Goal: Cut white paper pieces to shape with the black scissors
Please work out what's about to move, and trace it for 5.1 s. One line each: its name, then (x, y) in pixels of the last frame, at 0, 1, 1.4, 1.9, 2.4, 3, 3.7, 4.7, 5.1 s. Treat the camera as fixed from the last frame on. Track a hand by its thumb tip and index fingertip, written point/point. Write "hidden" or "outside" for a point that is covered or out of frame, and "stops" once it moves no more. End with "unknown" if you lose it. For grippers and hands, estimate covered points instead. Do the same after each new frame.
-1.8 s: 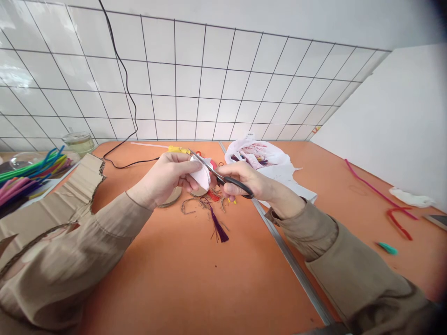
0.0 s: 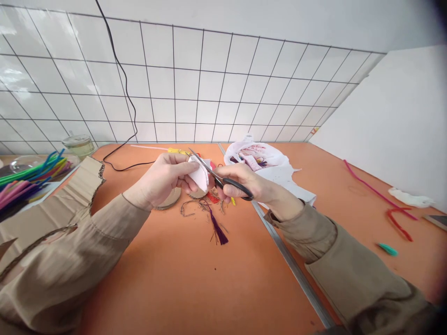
black-handled scissors: (220, 180) (220, 180) (220, 181) (217, 178) (223, 172) (202, 212) (191, 234) (181, 237) (186, 232)
small white paper piece: (200, 174) (200, 176) (201, 176) (199, 175) (191, 156) (163, 138) (171, 128) (183, 131) (195, 135)
left hand: (201, 166)/(202, 178) (202, 167)/(203, 179) (204, 168)/(203, 181) (202, 168)/(202, 179) (193, 161)/(191, 163) (169, 140)/(166, 142) (178, 129)/(175, 129) (191, 132)/(188, 133) (201, 135)/(198, 137)
right hand: (219, 191)/(219, 192) (219, 192)/(219, 193) (222, 192)/(219, 194) (218, 191)/(213, 191) (221, 178)/(212, 185) (208, 236)/(217, 217) (202, 252)/(197, 235) (190, 248)/(184, 233) (194, 149)/(197, 139)

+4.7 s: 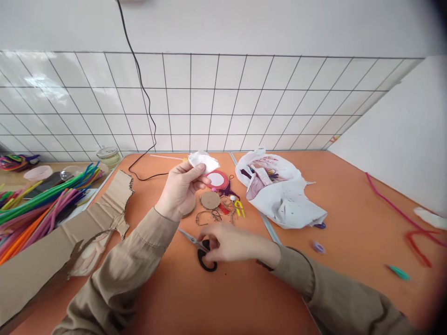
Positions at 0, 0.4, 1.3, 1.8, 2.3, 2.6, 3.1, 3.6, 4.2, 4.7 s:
small white paper piece: (203, 163) (213, 166) (220, 160) (213, 163) (216, 163) (210, 163) (213, 165) (210, 169) (213, 172) (216, 173)
left hand: (211, 165)/(207, 164) (219, 169)/(216, 167) (221, 172)/(218, 166) (219, 170)/(223, 165) (220, 170)/(218, 164) (213, 167)/(212, 163) (212, 166)/(208, 163) (218, 170)/(211, 165) (218, 169)/(213, 165) (221, 170)/(216, 170)
right hand: (206, 255)/(201, 242) (213, 178)/(214, 166) (217, 168)/(218, 166) (213, 173)/(213, 166) (217, 167)/(217, 167) (215, 172)/(217, 163) (216, 169)/(216, 161) (215, 169)/(217, 169) (214, 170)/(219, 170) (215, 169)/(221, 171)

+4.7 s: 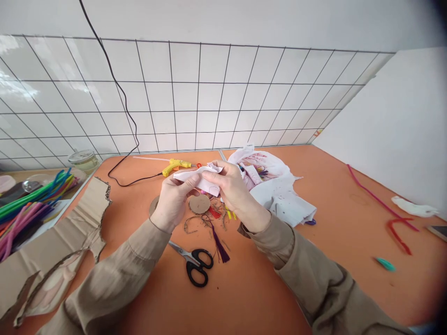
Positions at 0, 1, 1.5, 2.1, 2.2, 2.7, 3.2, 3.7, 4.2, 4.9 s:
small white paper piece: (200, 178) (200, 183) (201, 179) (201, 184) (201, 187) (202, 195) (202, 186) (198, 181) (199, 173) (200, 180)
left hand: (204, 174)/(200, 174) (205, 178)/(203, 178) (199, 176)/(200, 174) (186, 163)/(199, 183) (190, 164)/(201, 187) (207, 183)/(200, 198) (205, 173)/(198, 190) (198, 169)/(199, 181) (200, 180)/(201, 173) (202, 178)/(200, 178)
right hand: (199, 173)/(206, 174) (200, 174)/(207, 176) (207, 174)/(209, 172) (207, 180)/(209, 177) (206, 182)/(208, 179) (208, 185)/(205, 183) (208, 161)/(209, 184) (200, 173)/(204, 182) (204, 171)/(211, 176) (203, 175)/(207, 175)

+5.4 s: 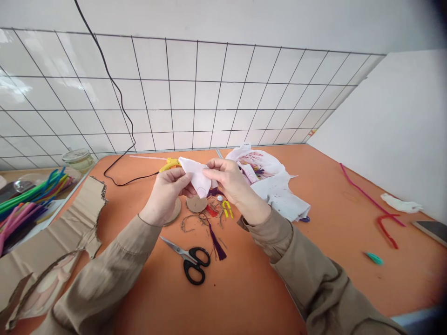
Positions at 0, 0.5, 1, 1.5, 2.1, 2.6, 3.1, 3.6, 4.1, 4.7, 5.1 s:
small white paper piece: (197, 177) (198, 178) (198, 179) (198, 179) (199, 180) (200, 186) (200, 191) (203, 196) (201, 191) stops
left hand: (199, 175)/(196, 181) (201, 175)/(198, 185) (202, 176)/(197, 185) (200, 177)/(197, 183) (196, 176)/(196, 176) (194, 179)/(194, 176) (188, 174)/(195, 178) (204, 185)/(195, 198) (204, 179)/(195, 191) (205, 184)/(196, 190) (205, 185)/(201, 184)
right hand: (200, 171)/(206, 173) (198, 171)/(206, 176) (198, 172)/(206, 178) (197, 174)/(204, 178) (202, 176)/(203, 176) (208, 179)/(206, 176) (207, 168)/(206, 181) (201, 177)/(205, 184) (195, 177)/(201, 186) (194, 183)/(200, 186) (197, 185)/(203, 188)

